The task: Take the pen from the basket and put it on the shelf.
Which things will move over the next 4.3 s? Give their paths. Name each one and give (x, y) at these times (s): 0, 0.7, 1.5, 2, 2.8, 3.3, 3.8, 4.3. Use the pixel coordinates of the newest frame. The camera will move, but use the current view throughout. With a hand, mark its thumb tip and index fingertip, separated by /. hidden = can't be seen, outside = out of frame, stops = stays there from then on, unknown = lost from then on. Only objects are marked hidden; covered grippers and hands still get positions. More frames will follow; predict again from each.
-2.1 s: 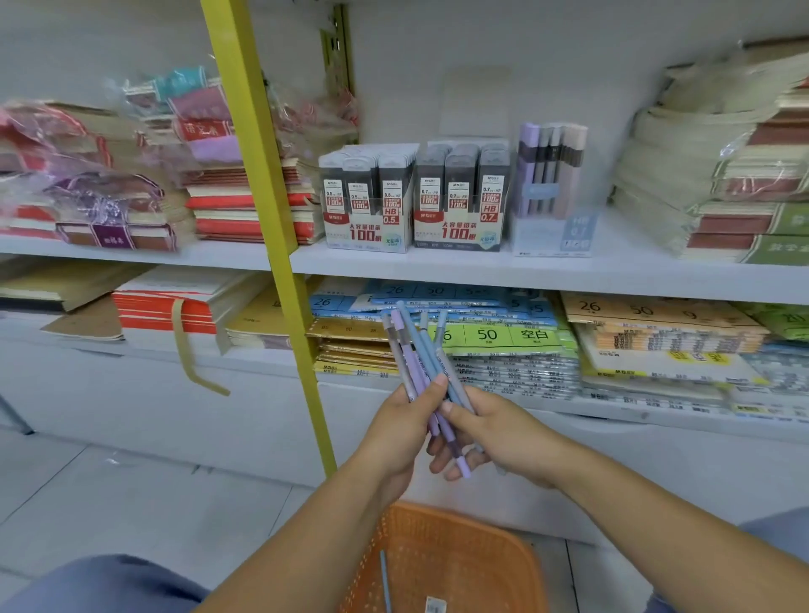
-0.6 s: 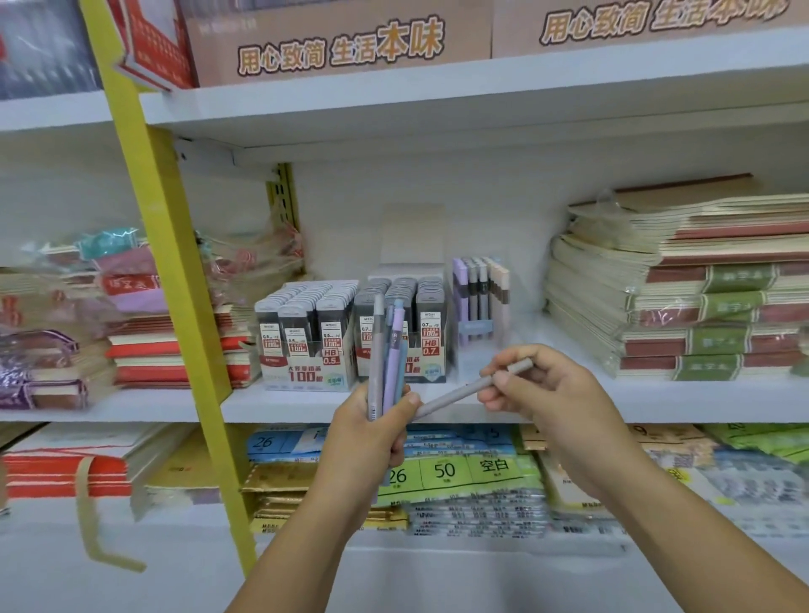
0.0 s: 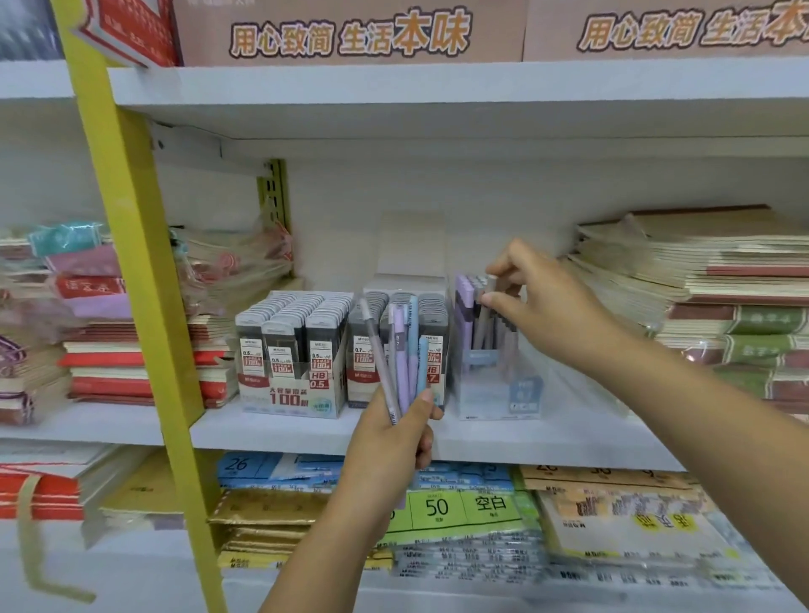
bunch of pastel pens: (403, 360) (407, 362) (426, 331) (434, 326) (427, 321) (429, 326) (436, 332) (437, 331)
light blue pen: hidden hidden hidden (520, 294) (553, 376) (548, 261) (525, 309) (512, 303)
gray pen: (380, 360) (383, 362) (394, 324) (403, 317) (396, 311) (402, 318) (408, 325) (407, 324)
left hand: (424, 389)/(432, 405) (428, 385)/(438, 397) (454, 350)/(464, 354) (465, 349)/(471, 361) (450, 342)/(458, 342) (454, 343)/(463, 350) (460, 346)/(480, 363) (459, 346)/(480, 352)
right hand: (481, 296)/(491, 279) (484, 291)/(495, 276) (510, 275)/(495, 272) (551, 239)/(552, 225) (516, 362)/(490, 298) (548, 238)/(569, 199) (521, 288)/(528, 284) (524, 284)/(510, 270)

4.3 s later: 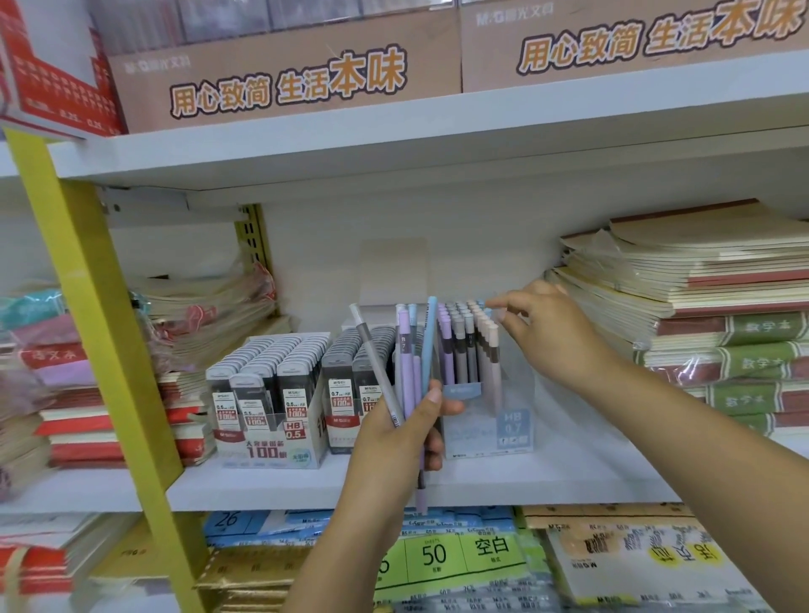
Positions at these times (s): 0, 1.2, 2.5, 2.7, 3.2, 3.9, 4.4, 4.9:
bunch of pastel pens: (410, 370) (390, 380) (409, 374) (409, 375) (435, 379) (410, 375) (410, 375) (423, 380)
light blue pen: (427, 349) (466, 427) (507, 346) (503, 335) hidden hidden hidden hidden
light blue pen: hidden hidden hidden hidden (469, 333) (518, 337) (506, 353) hidden
purple pen: hidden hidden hidden hidden hidden (420, 399) (421, 395) (441, 401)
gray pen: hidden hidden hidden hidden (436, 370) (413, 362) (410, 362) (426, 362)
gray pen: (377, 367) (370, 365) (379, 368) (377, 368) (402, 362) (384, 359) (384, 362) (398, 360)
left hand: (434, 385)/(455, 390) (413, 400)/(423, 401) (426, 391)/(438, 392) (427, 397)/(445, 388) (454, 404)/(472, 396) (424, 391)/(450, 383) (423, 391)/(451, 377) (445, 404)/(466, 407)
right hand: (503, 309)/(488, 295) (459, 427)/(435, 416) (504, 329)/(505, 315) (503, 327)/(498, 316) (463, 340)/(459, 317) (522, 312)/(526, 286) (501, 337)/(501, 317) (436, 367)/(427, 338)

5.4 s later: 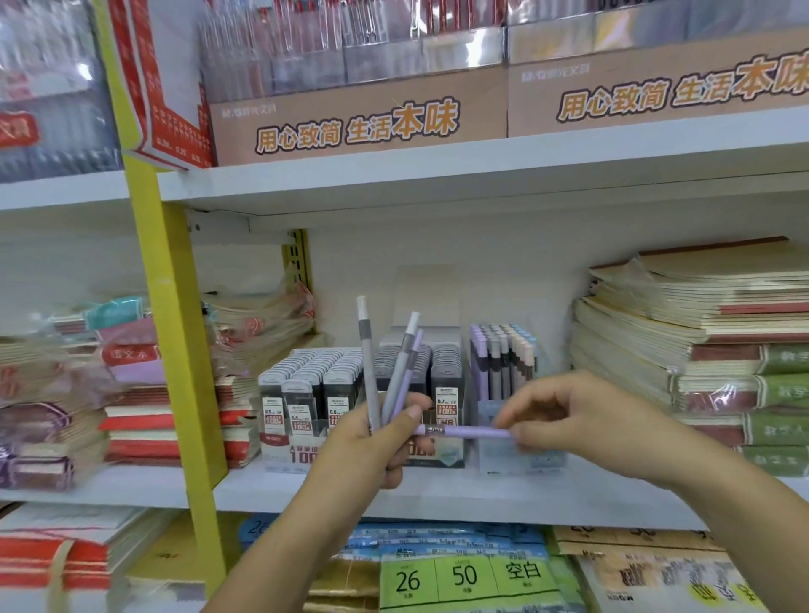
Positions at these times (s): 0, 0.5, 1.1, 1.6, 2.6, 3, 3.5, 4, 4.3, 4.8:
bunch of pastel pens: (393, 379) (399, 376) (396, 382) (410, 382) (420, 395) (416, 394) (439, 390) hidden hidden hidden
purple pen: (470, 432) (525, 348) (488, 368) (487, 370) hidden hidden hidden hidden hidden hidden
purple pen: (407, 377) (409, 377) (411, 377) (426, 375) (508, 363) (494, 378) hidden hidden hidden hidden
gray pen: (398, 373) (409, 366) (402, 373) (418, 375) (432, 391) (429, 388) (460, 390) (535, 348) (515, 370) (507, 371)
gray pen: (369, 365) (381, 363) (375, 370) (388, 371) (409, 384) (405, 384) (432, 379) (446, 392) (435, 386) (436, 383)
left hand: (413, 409)/(431, 407) (418, 391)/(435, 381) (410, 395)/(429, 390) (424, 399)/(448, 398) (436, 416)/(459, 431) (433, 416)/(455, 430) (465, 421)/(487, 439) (437, 406)/(446, 429) (429, 406)/(439, 429) (428, 407)/(438, 427)
right hand: (504, 435)/(493, 431) (524, 334)/(538, 248) (483, 361)/(473, 320) (483, 370)/(469, 331) (510, 333)/(502, 314) (487, 353)/(486, 328) (473, 347)/(466, 320) (541, 312)/(552, 292) (510, 349)/(508, 332) (507, 349)/(507, 332)

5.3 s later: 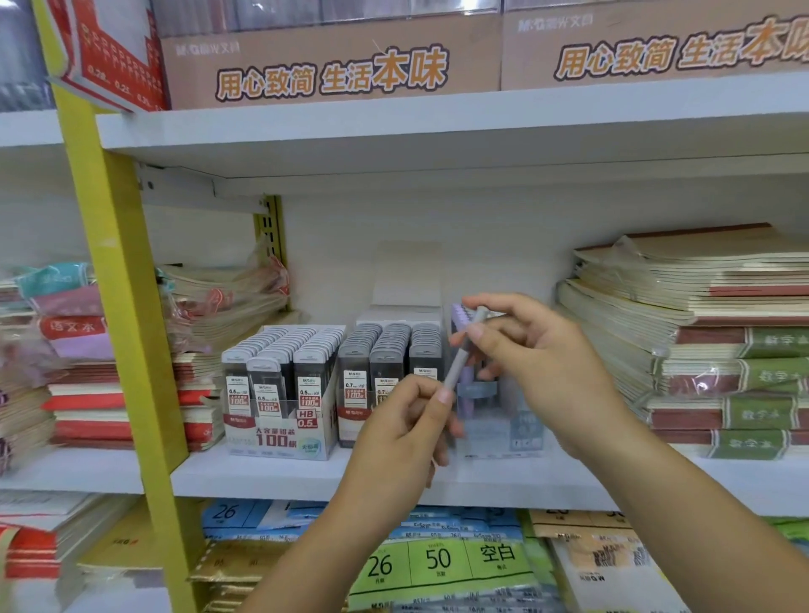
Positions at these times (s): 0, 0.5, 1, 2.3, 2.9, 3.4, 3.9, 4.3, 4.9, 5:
gray pen: (459, 361) (500, 348) (489, 356) hidden hidden hidden hidden hidden hidden hidden
light blue pen: hidden hidden hidden outside outside outside (411, 535) (401, 433) (404, 403) (401, 403)
gray pen: hidden hidden hidden outside outside outside (513, 508) (566, 334) (499, 356) (499, 357)
gray pen: hidden hidden hidden outside outside outside (462, 532) (432, 428) (431, 387) (429, 389)
left hand: (449, 388)/(459, 408) (467, 425)/(425, 348) (464, 426)/(428, 350) outside outside outside (439, 549)/(437, 598) (425, 433)/(447, 478) (428, 396)/(444, 418) (425, 398)/(445, 424)
right hand: (470, 324)/(463, 298) (496, 326)/(487, 306) (479, 334)/(490, 317) outside outside outside (530, 491)/(516, 473) (584, 306)/(573, 281) (493, 329)/(484, 317) (490, 330)/(484, 311)

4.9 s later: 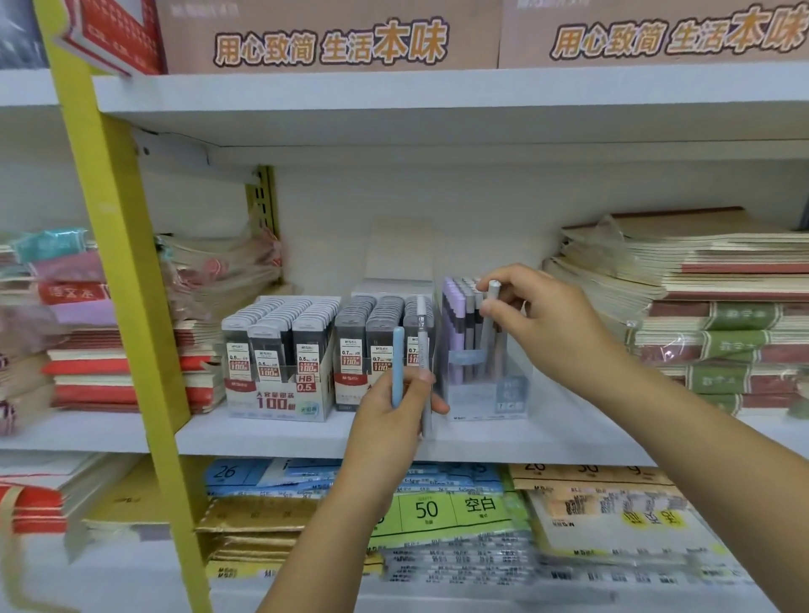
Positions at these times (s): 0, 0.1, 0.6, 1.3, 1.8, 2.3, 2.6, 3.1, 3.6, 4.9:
light blue pen: (398, 369) (395, 369) (391, 364) (390, 328) (404, 330) (407, 334) (414, 336) (469, 349) (501, 396) (511, 331)
gray pen: (423, 354) (422, 355) (435, 347) (516, 282) (489, 320) (488, 320) (486, 331) hidden hidden hidden
left hand: (420, 362)/(435, 382) (418, 364)/(436, 388) (430, 360)/(444, 381) (401, 343)/(420, 345) (410, 347)/(428, 338) (415, 349)/(432, 339) (419, 354)/(436, 343) (457, 377)/(471, 364) (466, 364)/(472, 336) (463, 389)/(434, 330)
right hand: (483, 301)/(474, 289) (480, 302)/(475, 284) (488, 300)/(489, 281) (526, 256)/(537, 223) (482, 301)/(489, 274) (480, 300)/(486, 275) (476, 321)/(480, 296) (483, 326)/(478, 309) (478, 392)/(469, 371) (506, 320)/(511, 283)

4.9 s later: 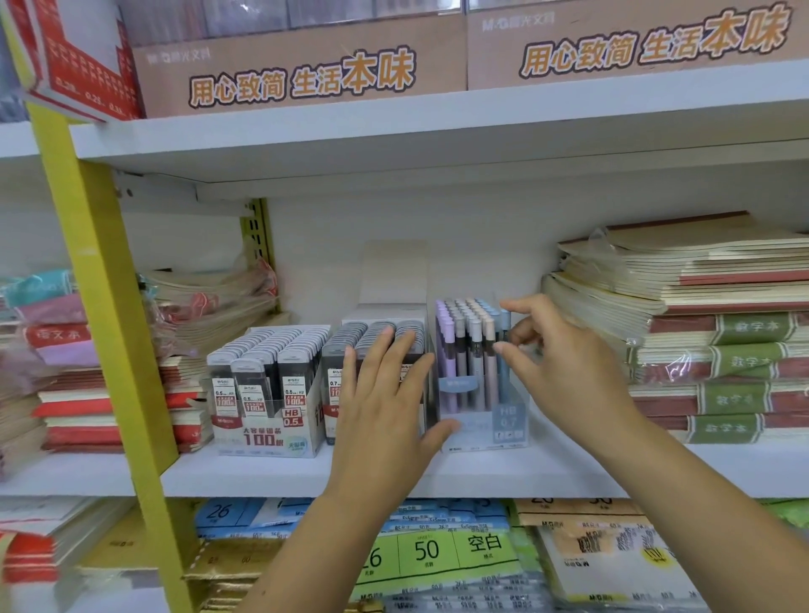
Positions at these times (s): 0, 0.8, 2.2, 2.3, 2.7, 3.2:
left hand: (457, 417)/(425, 355) (393, 381)/(381, 326) (301, 439)/(234, 358) (303, 437)/(239, 358) (309, 403)/(288, 327) (296, 400)/(278, 314)
right hand: (497, 342)/(500, 303) (446, 371)/(446, 309) (381, 433)/(358, 376) (394, 439)/(364, 384) (318, 394)/(316, 324) (361, 384)/(369, 311)

